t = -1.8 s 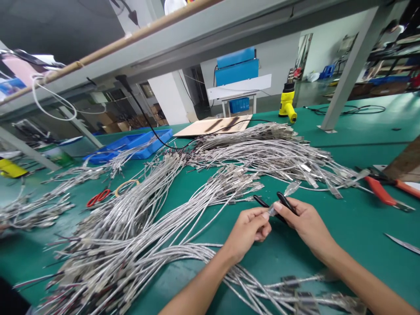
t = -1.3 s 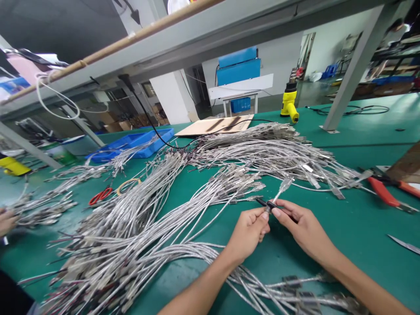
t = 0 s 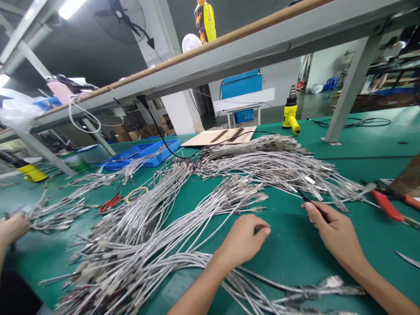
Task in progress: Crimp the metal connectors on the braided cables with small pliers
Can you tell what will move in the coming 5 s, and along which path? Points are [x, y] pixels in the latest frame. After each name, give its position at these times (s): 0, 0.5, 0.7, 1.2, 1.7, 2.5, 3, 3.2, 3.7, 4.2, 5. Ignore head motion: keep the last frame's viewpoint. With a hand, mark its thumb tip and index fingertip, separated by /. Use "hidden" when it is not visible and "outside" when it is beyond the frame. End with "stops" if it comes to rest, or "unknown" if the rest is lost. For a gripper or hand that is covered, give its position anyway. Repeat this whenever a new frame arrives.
small black pliers: [311, 205] [304, 197] [299, 202] [284, 211] [278, 226] [277, 212] [274, 213] [273, 212] [274, 211] [276, 228] [273, 212]
silver braided cable with connector: hidden hidden hidden [260, 212] [273, 222] [277, 227] [274, 227] [274, 223] stops
left hand: [270, 229]/[273, 229] [237, 204]/[242, 201] [242, 203]/[245, 204] [264, 212]/[262, 210] [274, 224]/[282, 229] [278, 233]/[282, 227] [275, 232]/[280, 226] [273, 228]/[278, 224] [274, 231]/[282, 222] [270, 227]/[271, 245] [272, 229]/[281, 243]
right hand: [306, 205]/[302, 208] [308, 200]/[301, 202] [303, 202]/[292, 205] [288, 210]/[279, 206] [270, 227]/[263, 213] [276, 219]/[270, 222] [273, 221]/[268, 220] [276, 215]/[267, 218] [279, 212]/[271, 221] [268, 226]/[263, 215] [275, 214]/[266, 220]

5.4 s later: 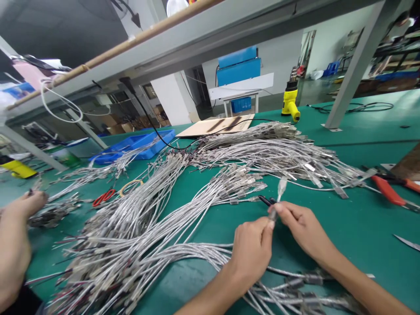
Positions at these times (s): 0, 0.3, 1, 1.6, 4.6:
small black pliers: [268, 203] [279, 208] [272, 203] [269, 202] [266, 203]
left hand: [270, 221]/[277, 235] [268, 212]/[282, 227] [272, 215]/[280, 210] [271, 215]/[282, 215] unknown
right hand: [272, 207]/[269, 216] [283, 200]/[266, 196] [276, 204]/[269, 209] [272, 208]/[267, 211] [273, 203]/[265, 216]

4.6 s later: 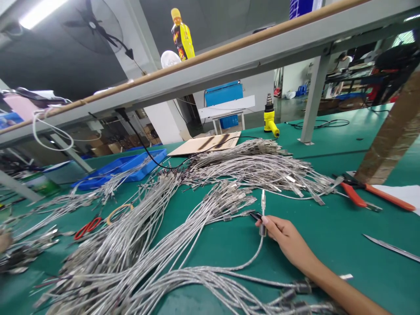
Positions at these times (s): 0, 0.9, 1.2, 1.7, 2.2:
silver braided cable with connector: [262, 229] [265, 224] [266, 221] [261, 224] [267, 230]
right hand: [263, 217]/[258, 230] [268, 212]/[259, 222] [269, 209]/[259, 219] [263, 219]/[256, 217] [266, 216]/[261, 226]

